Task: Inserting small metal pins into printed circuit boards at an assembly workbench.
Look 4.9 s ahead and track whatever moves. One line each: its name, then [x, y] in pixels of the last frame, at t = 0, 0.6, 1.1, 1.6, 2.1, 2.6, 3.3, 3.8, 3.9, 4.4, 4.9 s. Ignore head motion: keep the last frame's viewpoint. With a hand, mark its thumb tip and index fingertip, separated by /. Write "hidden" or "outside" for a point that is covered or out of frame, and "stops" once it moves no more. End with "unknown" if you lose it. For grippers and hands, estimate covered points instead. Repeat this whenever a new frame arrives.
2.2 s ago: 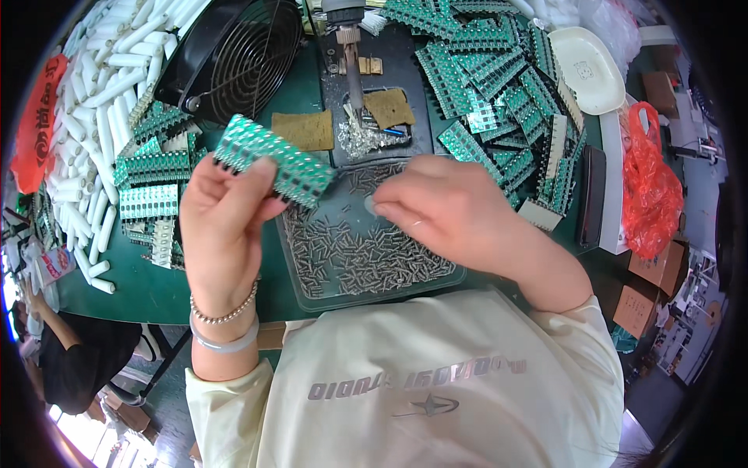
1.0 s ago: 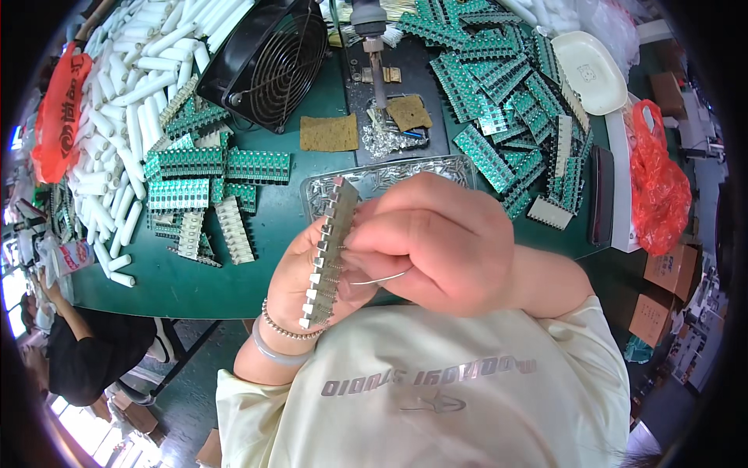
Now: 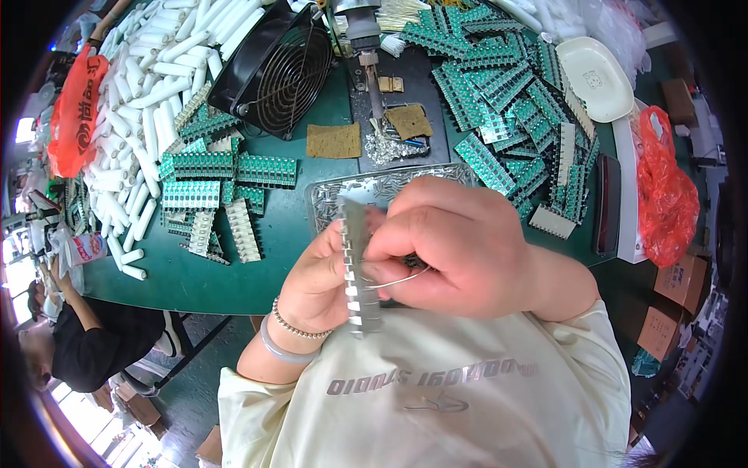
green circuit board strip: [359, 266] [389, 223] [377, 168] [378, 153] [376, 148] [374, 147] [305, 170] [274, 188] [277, 186] [277, 184] [291, 219]
thin silver solder wire: [397, 281] [429, 218] [424, 173] [400, 146] [399, 140] [397, 137] [422, 229] hidden hidden hidden [383, 232]
left hand: [357, 251]/[378, 214] [364, 208]/[369, 198] [364, 163]/[343, 164] [367, 147]/[348, 152] [366, 140]/[348, 145] [365, 139]/[346, 144] [287, 170]/[270, 172] [244, 195]/[235, 189] [245, 194]/[236, 185] [247, 192]/[239, 179] [259, 209]/[269, 190]
right hand: [383, 265]/[382, 245] [422, 213]/[413, 195] [417, 179]/[421, 170] [412, 162]/[414, 151] [414, 152]/[413, 140] [413, 148]/[411, 138] [412, 219]/[409, 210] [360, 231]/[355, 218] [366, 229]/[362, 216] [390, 219]/[381, 208] [386, 223]/[380, 216]

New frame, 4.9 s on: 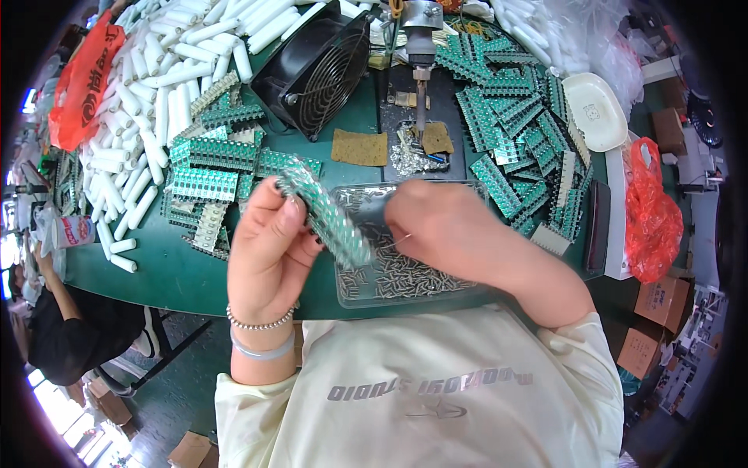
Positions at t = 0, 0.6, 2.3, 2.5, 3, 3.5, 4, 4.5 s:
green circuit board strip: [325, 216] [343, 259] [418, 245] [403, 210] [411, 176] [415, 164] stops
thin silver solder wire: [402, 239] [411, 298] [464, 249] [461, 208] [428, 165] [428, 152] stops
left hand: [293, 202]/[304, 184] [355, 249]/[371, 238] [384, 227]/[388, 217] [377, 200]/[364, 198] [399, 164]/[383, 165] [400, 152]/[383, 154] stops
right hand: [406, 231]/[401, 223] [386, 251]/[400, 252] [433, 225]/[431, 216] [474, 211]/[462, 195] [436, 182]/[438, 171] [440, 168]/[440, 157] [440, 166]/[438, 153] [439, 162]/[436, 151]

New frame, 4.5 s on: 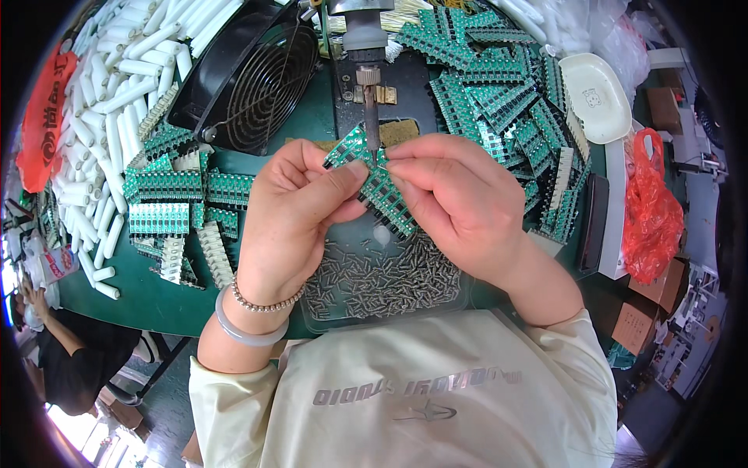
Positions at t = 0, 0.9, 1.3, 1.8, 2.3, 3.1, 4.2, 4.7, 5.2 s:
green circuit board strip: [373, 181] [287, 203] [307, 259] [307, 297] [358, 304] [378, 214] [379, 192] [379, 192] [333, 196]
thin silver solder wire: [388, 165] [401, 232] [405, 259] [398, 320] [405, 264] [410, 196] [394, 168] [392, 167] [435, 248]
left hand: [351, 167]/[339, 172] [249, 198]/[235, 207] [260, 231]/[276, 214] [314, 267]/[341, 247] [331, 264]/[343, 250] [351, 194]/[339, 195] [356, 169]/[347, 166] [358, 166]/[349, 167] [295, 179]/[286, 187]
right hand: [405, 181]/[399, 170] [391, 258]/[390, 252] [389, 262]/[378, 246] [362, 293]/[363, 293] [377, 280]/[381, 276] [412, 210]/[406, 201] [411, 184]/[408, 174] [406, 181]/[406, 172] [412, 229]/[416, 220]

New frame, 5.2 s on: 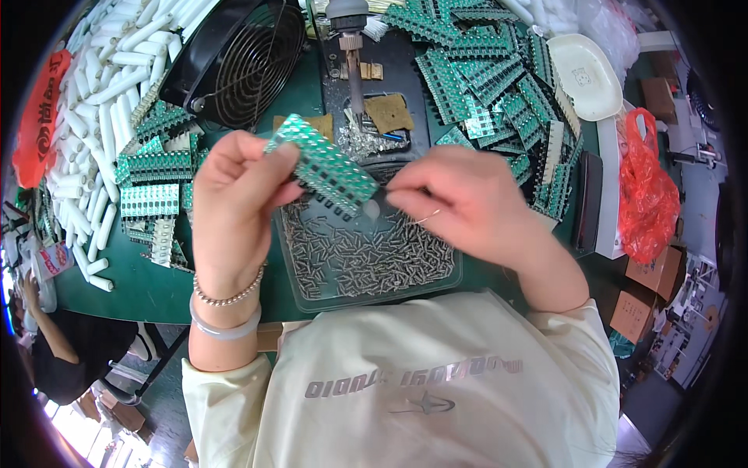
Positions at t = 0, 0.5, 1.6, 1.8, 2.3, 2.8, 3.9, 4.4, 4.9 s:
green circuit board strip: [321, 166] [269, 189] [306, 278] [311, 279] [385, 260] [377, 210] [377, 171] [375, 170] [324, 168]
thin silver solder wire: [425, 218] hidden [368, 266] [396, 277] [399, 234] [398, 181] [379, 138] [377, 135] [372, 180]
left hand: [284, 150]/[275, 157] [217, 182]/[209, 188] [300, 233]/[339, 218] [315, 236]/[345, 224] [326, 227]/[327, 222] [332, 185]/[330, 184] [344, 142]/[338, 140] [343, 140]/[336, 142] [284, 148]/[275, 148]
right hand: [402, 199]/[405, 189] [349, 233]/[343, 223] [364, 235]/[353, 229] [354, 248]/[361, 243] [383, 219]/[388, 199] [421, 187]/[409, 175] [397, 155]/[392, 143] [396, 151]/[389, 139] [407, 187]/[408, 174]

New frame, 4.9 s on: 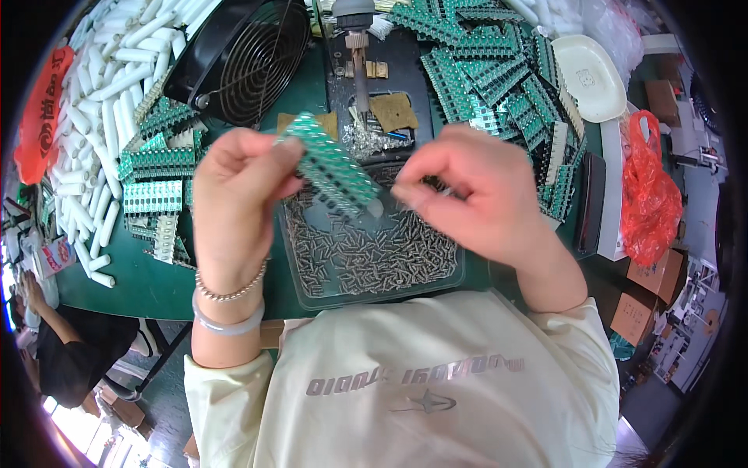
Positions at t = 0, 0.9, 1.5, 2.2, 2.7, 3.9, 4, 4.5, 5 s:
green circuit board strip: [327, 166] [305, 204] [319, 266] [374, 278] [387, 224] [386, 178] [386, 178] [384, 177] [253, 191]
thin silver solder wire: [376, 179] [369, 243] [393, 269] [395, 252] [410, 190] [384, 138] [383, 138] [375, 138] hidden
left hand: [288, 145]/[278, 146] [247, 187]/[241, 185] [309, 213]/[353, 191] [339, 223]/[355, 208] [348, 190]/[340, 184] [355, 146]/[347, 141] [354, 146]/[346, 141] [355, 143]/[343, 140] [196, 179]/[193, 171]
right hand: [411, 186]/[412, 173] [373, 238]/[371, 233] [370, 228]/[404, 237] [394, 220]/[427, 227] [439, 189]/[438, 180] [401, 146]/[407, 139] [403, 147]/[406, 138] [396, 150]/[399, 138] [559, 140]/[564, 130]

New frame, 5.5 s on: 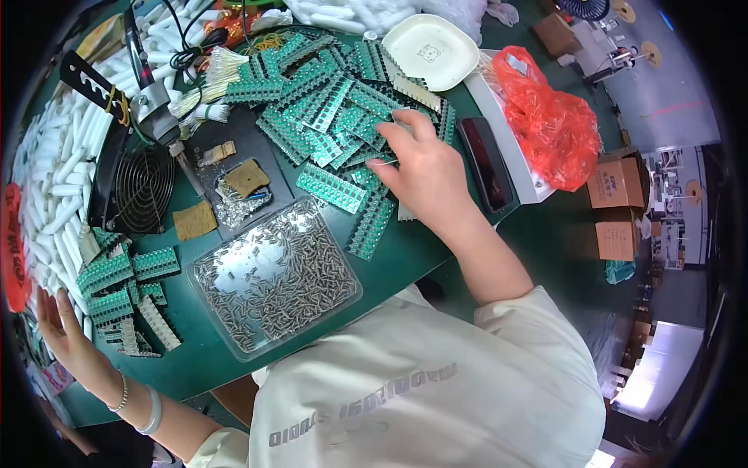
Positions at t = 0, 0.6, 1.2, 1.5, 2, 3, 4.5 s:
green circuit board strip: [135, 263] [93, 243] stops
green circuit board strip: hidden [402, 125] [184, 305] [177, 285] [188, 282] [196, 270] [191, 211]
thin silver solder wire: hidden [414, 152] [364, 203] [328, 242] [273, 304] [279, 288] [234, 215]
left hand: [56, 296]/[45, 288] [138, 334]/[127, 304] [174, 301]/[160, 271] [171, 295]/[151, 260] [186, 302]/[169, 265] [199, 286]/[205, 269] [210, 215]/[214, 215]
right hand: [381, 164]/[387, 140] [401, 146]/[414, 109] [276, 261]/[264, 248] [287, 253]/[277, 250] [265, 305]/[255, 307] [244, 278]/[247, 272] [254, 219]/[245, 212]

